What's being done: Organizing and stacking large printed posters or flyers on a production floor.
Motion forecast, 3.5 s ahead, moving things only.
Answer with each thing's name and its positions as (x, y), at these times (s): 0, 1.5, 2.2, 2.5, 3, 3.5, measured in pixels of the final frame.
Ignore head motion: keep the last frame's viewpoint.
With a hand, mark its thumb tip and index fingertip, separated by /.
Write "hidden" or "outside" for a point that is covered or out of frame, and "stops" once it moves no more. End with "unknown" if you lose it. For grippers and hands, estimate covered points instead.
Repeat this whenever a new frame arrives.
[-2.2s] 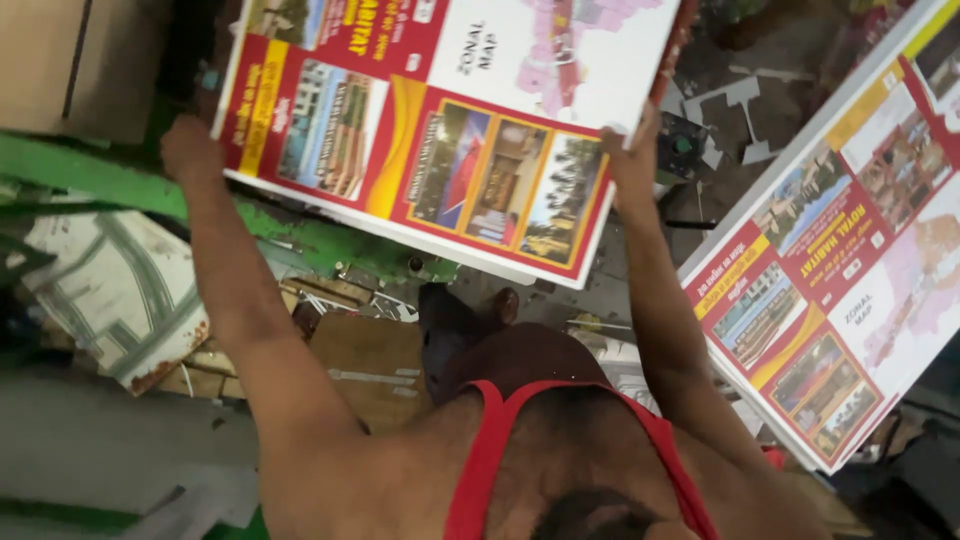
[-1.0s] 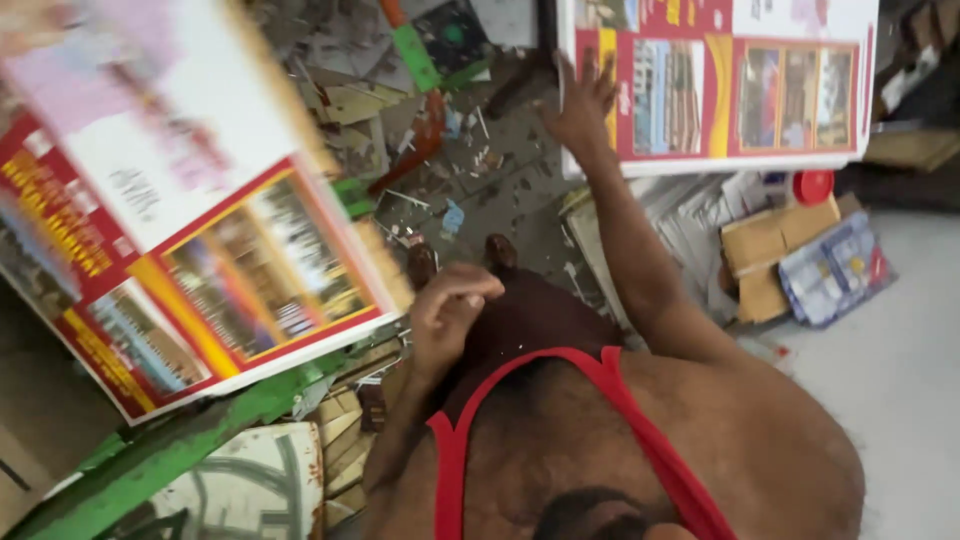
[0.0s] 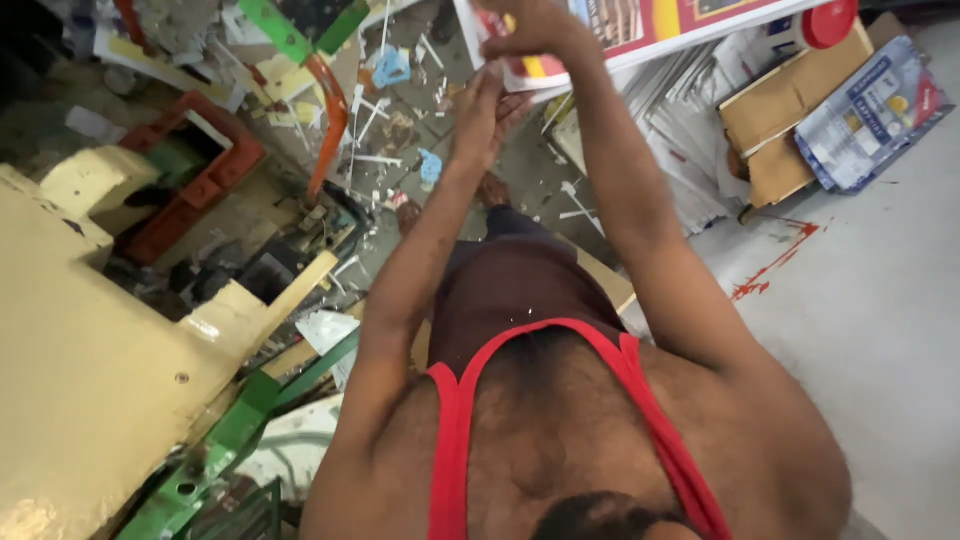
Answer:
red and white printed poster: (630, 27) (507, 40) (75, 276) (99, 253) (195, 193) (27, 267)
left hand: (497, 74)/(509, 67) (338, 219)/(308, 171) (128, 410)/(108, 398) (109, 377)/(86, 377) (132, 384)/(129, 385) (162, 379)/(154, 365)
right hand: (488, 56)/(492, 15) (699, 80)/(701, 64) (229, 106)/(170, 24) (167, 96)/(101, 30) (259, 48)/(242, 11) (318, 38)/outside

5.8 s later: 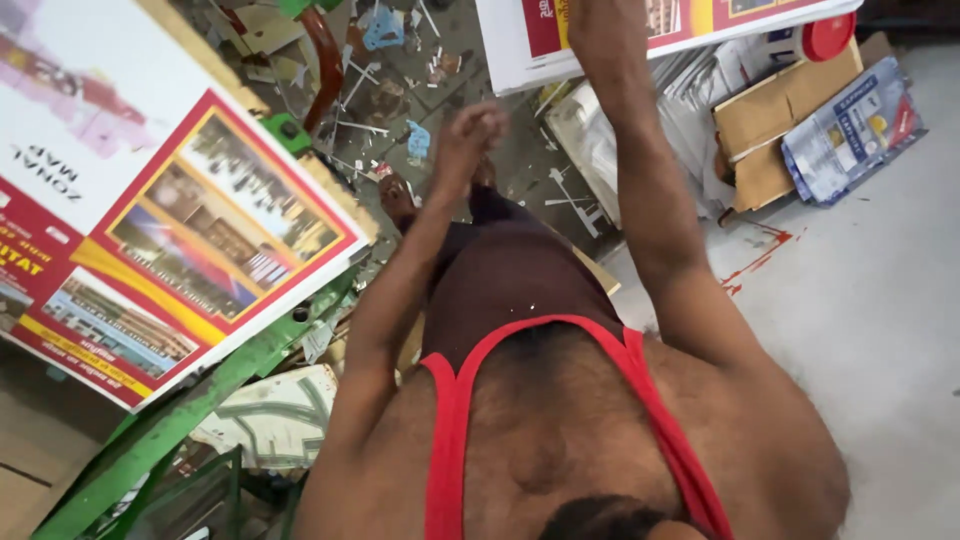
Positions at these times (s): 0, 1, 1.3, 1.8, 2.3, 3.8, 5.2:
red and white printed poster: (675, 23) (557, 33) (203, 254) (78, 265) (85, 272) (63, 497) (63, 497)
left hand: (489, 121)/(493, 108) (349, 88)/(320, 19) (47, 376)/(24, 353) (125, 370)/(102, 362) (136, 375)/(129, 371) (305, 516)/(307, 516) (466, 142)/(423, 107)
right hand: outside (738, 77)/(738, 94) (574, 79)/(570, 46) (244, 103)/(213, 29) (195, 104)/(118, 16) (427, 60)/(404, 17) outside

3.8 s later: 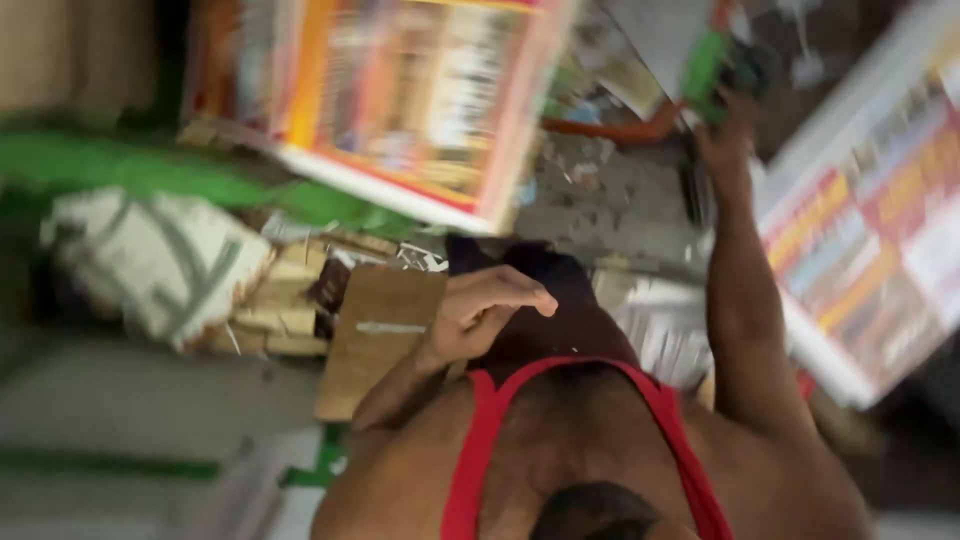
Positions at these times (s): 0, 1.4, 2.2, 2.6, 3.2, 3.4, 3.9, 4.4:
red and white printed poster: (878, 210) (874, 183) (928, 122) (890, 181) (928, 173) (922, 188) (957, 178) (866, 142)
left hand: (512, 295)/(534, 294) (656, 187)/(652, 143) (684, 178)/(674, 131) (703, 155)/(699, 133) (657, 184)/(662, 173) (701, 168)/(708, 162) (737, 144)/(741, 118) (670, 98)/(690, 69)
right hand: (700, 122)/(720, 88) (873, 260)/(908, 282) (846, 278)/(877, 305) (775, 178)/(801, 170) (753, 139)/(757, 145) (741, 139)/(748, 148) (869, 252)/(881, 252) (792, 293)/(806, 292)

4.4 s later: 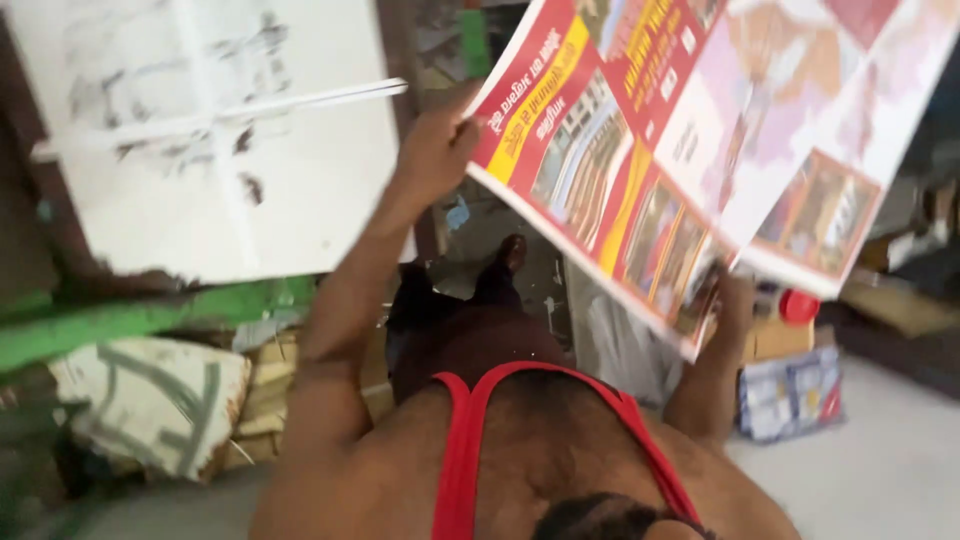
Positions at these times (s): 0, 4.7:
red and white printed poster: (660, 127) (310, 144)

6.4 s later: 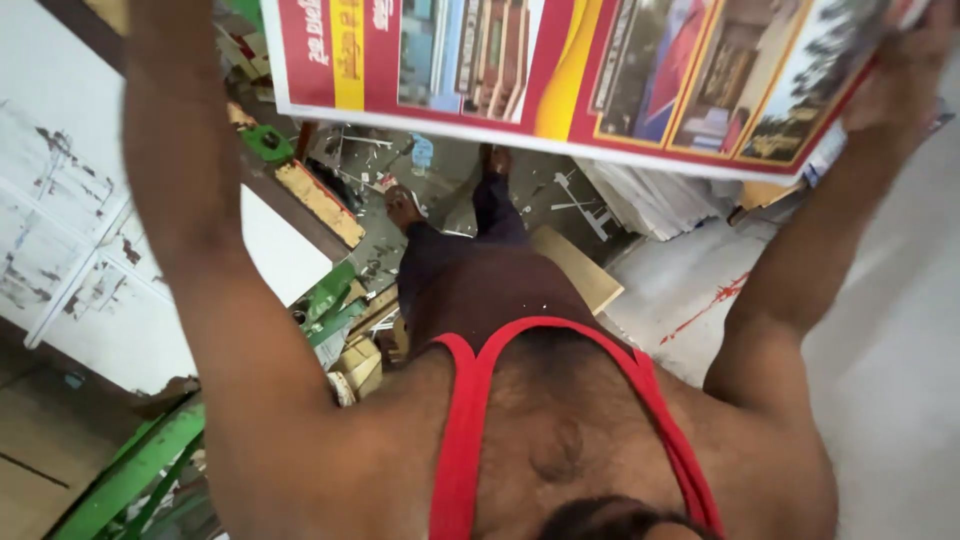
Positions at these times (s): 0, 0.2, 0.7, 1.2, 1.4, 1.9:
red and white printed poster: (578, 60) (543, 65) (477, 9) (162, 103) (144, 163) (175, 187)
left hand: outside (349, 25)/(348, 22) (221, 107)/(217, 67) (79, 320)/(70, 316) (105, 329)/(76, 331) (125, 345)/(104, 356)
right hand: (877, 38)/(895, 4) (747, 77)/(758, 42) (680, 83)/(695, 62) (408, 41)/outside (302, 72)/(269, 4) (303, 91)/(269, 21)

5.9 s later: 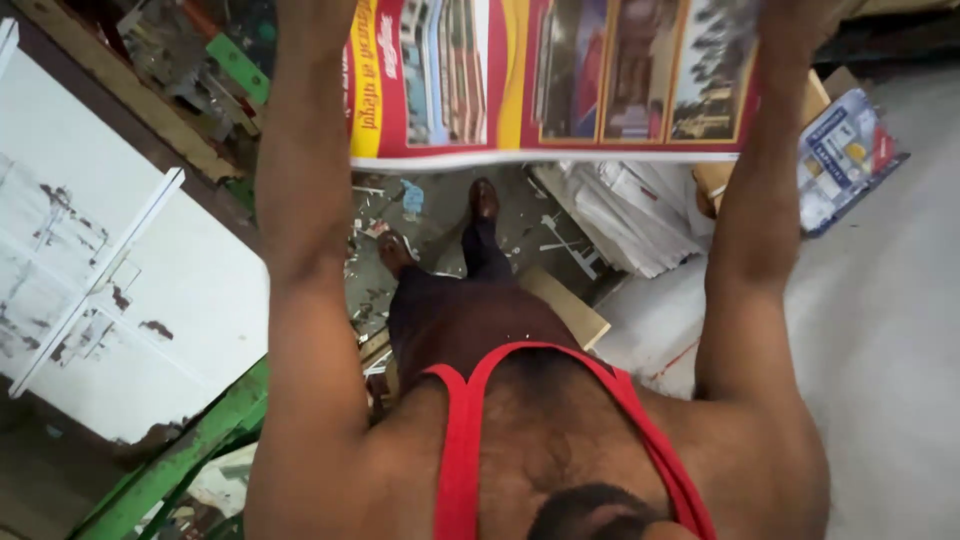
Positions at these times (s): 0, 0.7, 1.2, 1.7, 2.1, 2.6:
red and white printed poster: hidden outside (478, 30) (187, 205) (107, 288) (173, 237)

